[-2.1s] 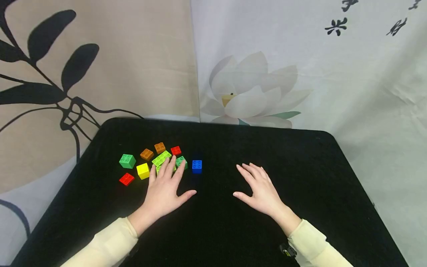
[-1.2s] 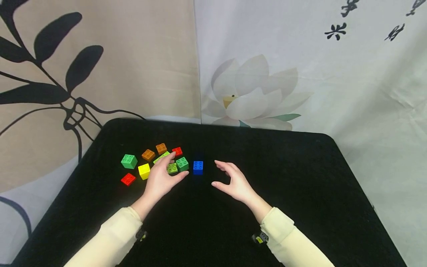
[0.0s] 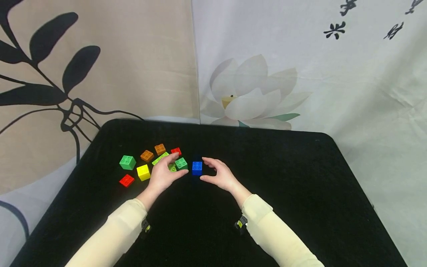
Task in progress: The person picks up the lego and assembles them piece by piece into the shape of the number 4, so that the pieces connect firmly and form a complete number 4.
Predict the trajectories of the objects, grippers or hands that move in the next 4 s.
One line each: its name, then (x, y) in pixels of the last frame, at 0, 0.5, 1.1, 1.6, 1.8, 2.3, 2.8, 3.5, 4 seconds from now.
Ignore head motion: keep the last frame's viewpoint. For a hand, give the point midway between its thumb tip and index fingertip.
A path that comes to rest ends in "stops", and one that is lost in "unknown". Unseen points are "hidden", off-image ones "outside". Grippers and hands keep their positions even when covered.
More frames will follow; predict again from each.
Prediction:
blue square brick: (197, 168) (197, 168) (200, 168) (220, 171) (224, 173) stops
green square brick: (181, 165) (181, 164) (181, 165) (185, 167) (188, 168) (198, 168) (210, 165) (223, 163) (225, 165)
left hand: (179, 161) (178, 161) (177, 164) (181, 165) (184, 167) (194, 166) (206, 162) (220, 160) (222, 162)
right hand: (198, 167) (197, 166) (199, 168) (218, 171) (222, 173) (223, 174) stops

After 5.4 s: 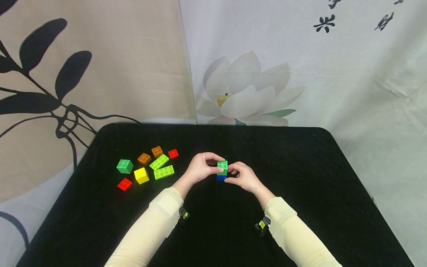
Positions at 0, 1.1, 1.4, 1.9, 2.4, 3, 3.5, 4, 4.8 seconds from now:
left hand: (219, 164) (219, 165) (218, 164) (205, 164) (182, 165) (170, 167) (167, 169) (166, 171) (169, 175)

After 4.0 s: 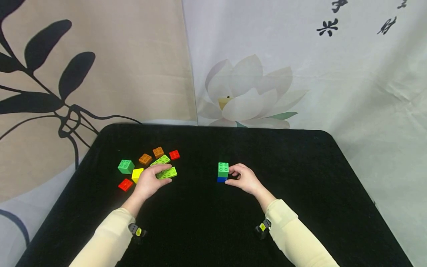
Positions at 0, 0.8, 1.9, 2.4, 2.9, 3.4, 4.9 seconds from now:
lime green 2x4 brick: (167, 174) (169, 176) (177, 178) (189, 175) (203, 169) (214, 162) (220, 166)
left hand: (167, 172) (170, 176) (179, 177) (190, 174) (205, 168) (216, 161) (221, 165)

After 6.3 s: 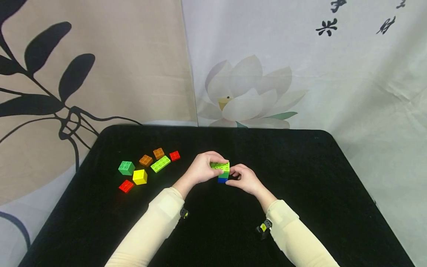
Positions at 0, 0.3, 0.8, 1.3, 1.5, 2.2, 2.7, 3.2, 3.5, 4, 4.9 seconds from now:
lime green 2x4 brick: (161, 164) (161, 164) (161, 164) (161, 164) (161, 164) (161, 164) (161, 164) (162, 164) (164, 165) (167, 167) (168, 169)
left hand: (222, 166) (222, 166) (222, 167) (217, 162) (207, 161) (172, 160) (166, 159) (166, 161) (166, 163) (167, 165) (168, 166)
right hand: (223, 178) (223, 177) (223, 177) (223, 177) (224, 175) (225, 165) stops

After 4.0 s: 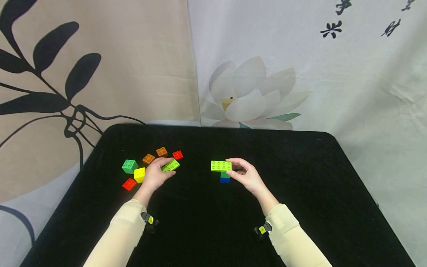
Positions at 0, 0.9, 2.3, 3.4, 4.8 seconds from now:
lime green 2x4 brick: (170, 166) (172, 168) (190, 169) (211, 160) (213, 163)
left hand: (170, 165) (171, 166) (190, 168) (212, 160) (215, 163)

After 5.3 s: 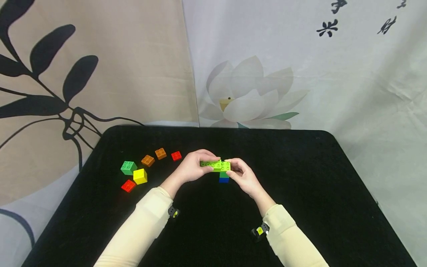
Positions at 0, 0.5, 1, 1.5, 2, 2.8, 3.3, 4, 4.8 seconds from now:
left hand: (213, 164) (212, 164) (212, 164) (212, 164) (212, 164) (210, 162) (189, 159) (144, 163) (115, 176)

